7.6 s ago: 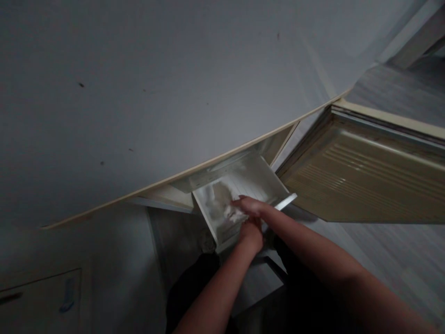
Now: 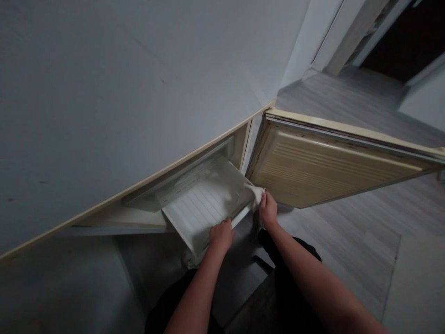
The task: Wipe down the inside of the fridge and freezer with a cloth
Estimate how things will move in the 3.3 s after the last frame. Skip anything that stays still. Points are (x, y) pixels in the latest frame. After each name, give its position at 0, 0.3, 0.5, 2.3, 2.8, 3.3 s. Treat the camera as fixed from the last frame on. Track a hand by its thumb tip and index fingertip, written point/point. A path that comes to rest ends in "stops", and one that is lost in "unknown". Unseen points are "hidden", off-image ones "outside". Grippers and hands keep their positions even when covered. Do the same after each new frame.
white cleaning cloth: (256, 195) (258, 180) (243, 186) (238, 192) (245, 191) (247, 193)
translucent white freezer drawer: (207, 203) (205, 197) (201, 192) (200, 191) (200, 192) (198, 183)
left hand: (232, 232)/(230, 224) (220, 214)/(217, 210) (210, 203)/(209, 198) (248, 212)/(246, 203) (208, 197)/(212, 198) (191, 190)/(202, 186)
right hand: (263, 194)/(259, 194) (272, 186)/(268, 192) (257, 187)/(254, 194) unknown

